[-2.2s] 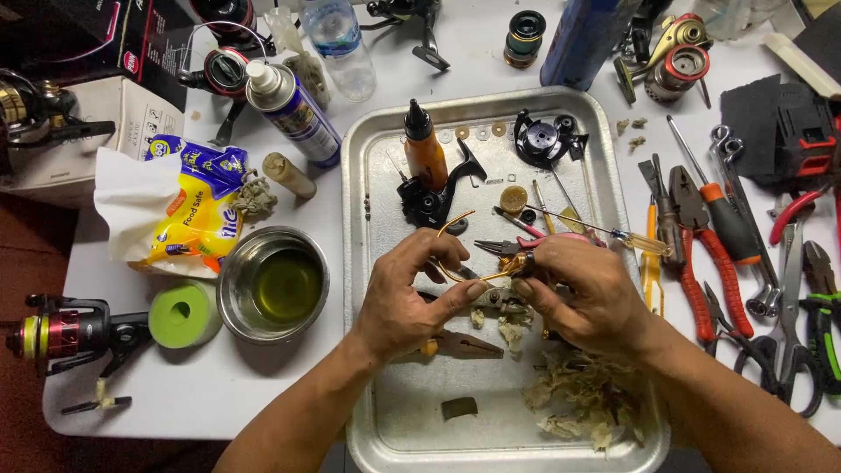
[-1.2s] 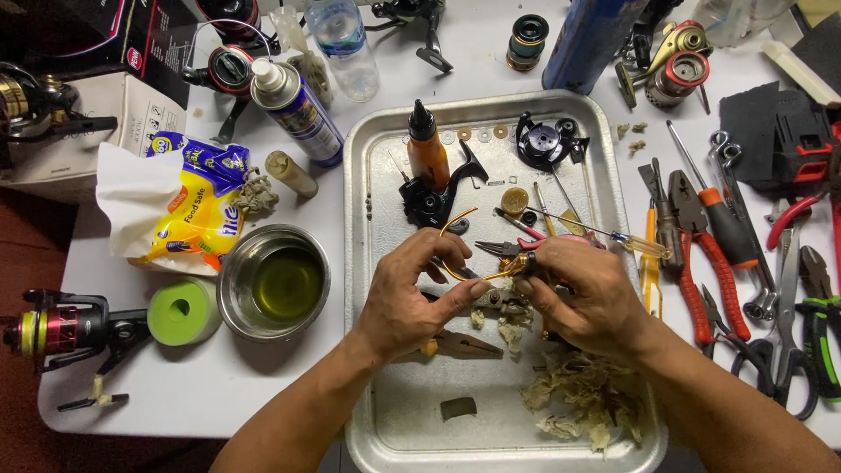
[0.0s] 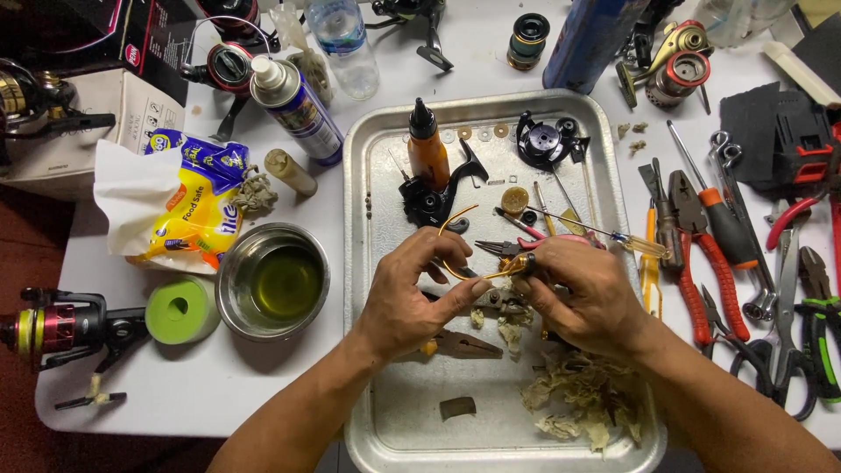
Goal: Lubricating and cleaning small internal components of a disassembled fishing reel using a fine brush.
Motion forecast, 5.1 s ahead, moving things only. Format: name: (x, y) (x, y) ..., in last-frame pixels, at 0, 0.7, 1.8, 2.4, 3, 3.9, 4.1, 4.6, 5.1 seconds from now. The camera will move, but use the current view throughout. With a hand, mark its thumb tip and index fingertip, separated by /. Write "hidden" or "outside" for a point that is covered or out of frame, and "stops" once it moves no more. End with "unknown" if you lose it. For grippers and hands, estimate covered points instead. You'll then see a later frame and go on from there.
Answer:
gold bail wire with black arm: (457, 275) (455, 275) (469, 262) (467, 263) (465, 262) (463, 259) (465, 258) (468, 256) (472, 259)
left hand: (485, 283)/(462, 269) (480, 283)/(465, 250) (482, 271)/(472, 244) (475, 268)/(472, 242) (468, 264)/(475, 259) (466, 266)/(469, 230) (468, 266)/(470, 231) (479, 269)/(473, 233) (474, 262)/(475, 251)
right hand: (521, 279)/(517, 283) (520, 273)/(505, 261) (534, 251)/(522, 246) (530, 258)/(516, 244) (525, 266)/(506, 239) (523, 273)/(509, 269) (522, 276)/(514, 277) (528, 264)/(515, 286) (534, 270)/(515, 286)

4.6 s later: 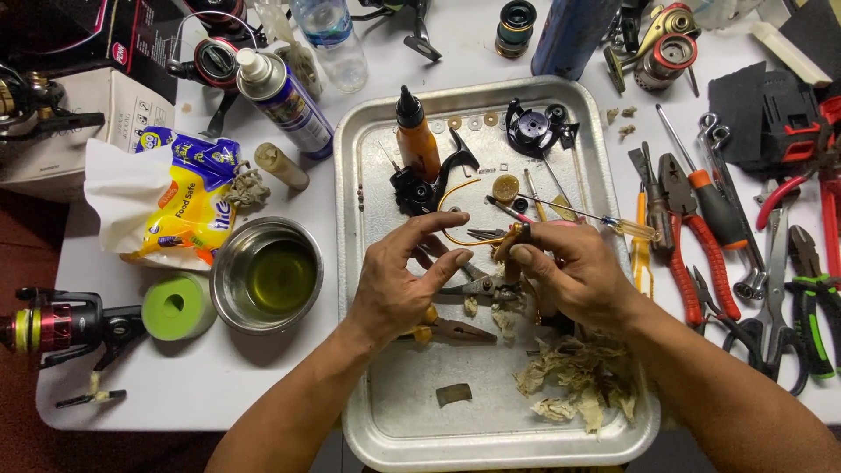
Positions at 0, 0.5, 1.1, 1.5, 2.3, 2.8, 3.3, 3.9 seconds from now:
gold bail wire with black arm: (457, 242) (461, 244) (462, 243) (463, 247) (452, 249) (460, 246) (454, 258) (448, 266)
left hand: (468, 254)/(462, 219) (463, 248)/(465, 237) (460, 247)/(461, 247) (455, 244)/(456, 231) (468, 255)/(455, 226) (483, 285)/(467, 281) (484, 283)/(460, 271) (475, 276)/(446, 266)
right hand: (517, 247)/(505, 270) (523, 253)/(505, 270) (511, 252)/(497, 260) (512, 258)/(496, 263) (511, 263)/(501, 265) (519, 285)/(499, 261) (509, 290)/(498, 262) (511, 287)/(506, 268)

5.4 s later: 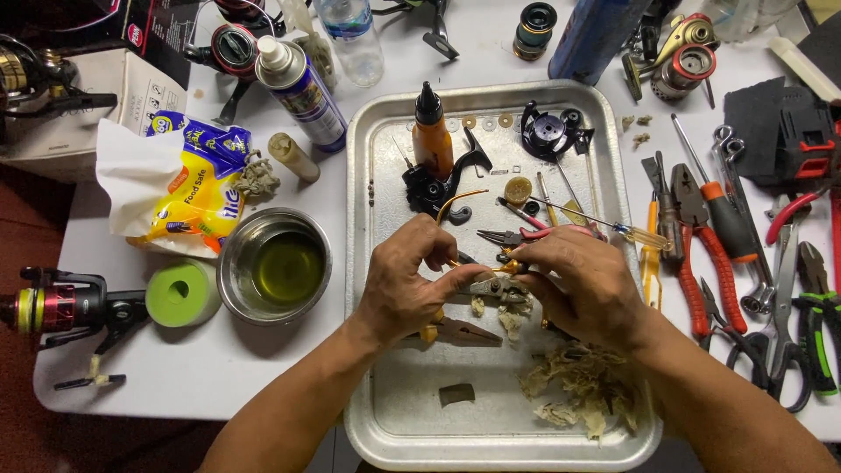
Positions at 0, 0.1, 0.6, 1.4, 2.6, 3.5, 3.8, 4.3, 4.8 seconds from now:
gold bail wire with black arm: (452, 260) (452, 260) (451, 260) (452, 261) (467, 249) (457, 249) (455, 256) (450, 243) (451, 240)
left hand: (483, 269)/(451, 264) (484, 268)/(453, 264) (483, 269)/(451, 264) (484, 270)/(453, 264) (474, 250)/(474, 250) (459, 257)/(469, 273) (460, 253)/(481, 261) (456, 236)/(440, 173) (467, 248)/(451, 177)
right hand: (518, 274)/(511, 256) (518, 276)/(511, 257) (519, 275)/(511, 255) (517, 276)/(510, 256) (545, 251)/(519, 252) (528, 249)/(538, 227) (527, 245)/(534, 210) (524, 251)/(518, 235) (523, 251)/(514, 237)

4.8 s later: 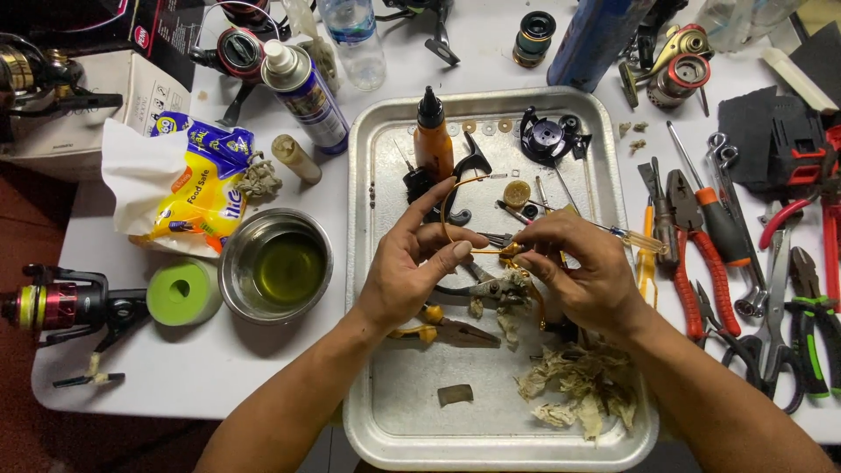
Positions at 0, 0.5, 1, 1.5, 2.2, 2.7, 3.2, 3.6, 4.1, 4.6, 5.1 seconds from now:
gold bail wire with black arm: (452, 242) (451, 239) (451, 239) (469, 257) (458, 253) (445, 253) (441, 264) (442, 307) (444, 341) (433, 368) (427, 387)
left hand: (467, 249)/(453, 180) (463, 245)/(450, 186) (471, 250)/(463, 198) (482, 259)/(463, 245) (475, 254)/(473, 226) (435, 226)/(456, 215) (414, 211)/(426, 195) (446, 233)/(444, 214) (441, 230)/(436, 207) (443, 234)/(447, 231) (466, 253)/(466, 251)
right hand: (522, 252)/(514, 239) (514, 259)/(510, 238) (519, 255)/(511, 241) (519, 260)/(515, 247) (526, 259)/(515, 241) (513, 270)/(506, 255) (505, 284)/(498, 271) (499, 311)/(488, 299) (509, 326)/(493, 310) (490, 368)/(467, 351) (541, 242)/(544, 222)

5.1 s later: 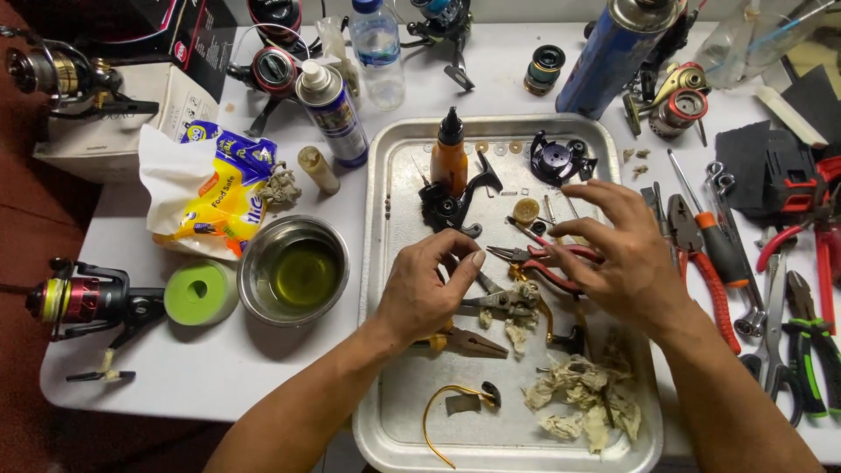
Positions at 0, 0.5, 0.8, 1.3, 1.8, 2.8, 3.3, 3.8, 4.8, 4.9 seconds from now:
small black reel part with ring: hidden hidden hidden (474, 239) hidden hidden hidden hidden (508, 286) (509, 288)
left hand: (482, 260)/(482, 259) (489, 262)/(470, 281) (484, 262)/(476, 255) (471, 257)/(471, 256) (510, 305)/(497, 303) (497, 292)/(491, 281) (497, 312)/(488, 306) (486, 273)/(477, 274) (504, 291)/(513, 263) (505, 292)/(517, 264)
right hand: (552, 253)/(555, 235) (533, 288)/(539, 250) (510, 308)/(521, 273) (490, 413)/(504, 390) (593, 374)/(584, 336) (517, 335)/(525, 315) (541, 295)/(549, 281) (482, 243)/(485, 232) (525, 289)/(507, 296) (526, 289)/(507, 293)

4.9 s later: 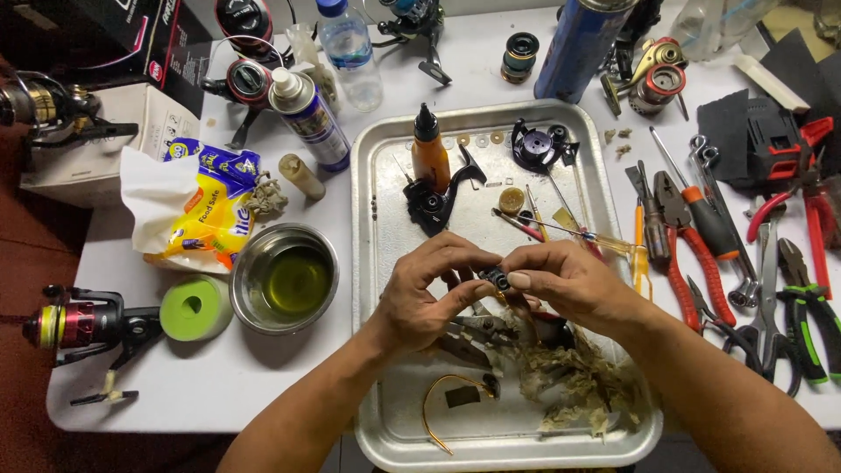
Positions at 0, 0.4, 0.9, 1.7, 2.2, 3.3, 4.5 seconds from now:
small black reel part with ring: (497, 279) (499, 284) (473, 247) (466, 241) (466, 240) (464, 242) (473, 248)
screwdriver with clear yellow handle: (599, 240) (599, 240) (615, 236) (636, 231) (637, 247) stops
screwdriver with pink handle: (582, 230) (582, 230) (582, 230) (582, 230) (582, 230) (582, 230) (666, 279)
thin wooden paintbrush: (539, 218) (539, 218) (539, 218) (539, 218) (539, 218) (553, 90) (604, 177)
left hand: (488, 283)/(497, 254) (490, 283)/(499, 257) (461, 248)/(473, 226) (454, 245)/(464, 222) (454, 243)/(464, 221) (451, 245)/(462, 225) (460, 245)/(472, 225)
right hand: (511, 279)/(494, 285) (516, 292)/(496, 293) (533, 233)/(519, 231) (607, 250)/(602, 230) (617, 234)/(641, 229) (538, 76)/(555, 81) (659, 266)/(672, 268)

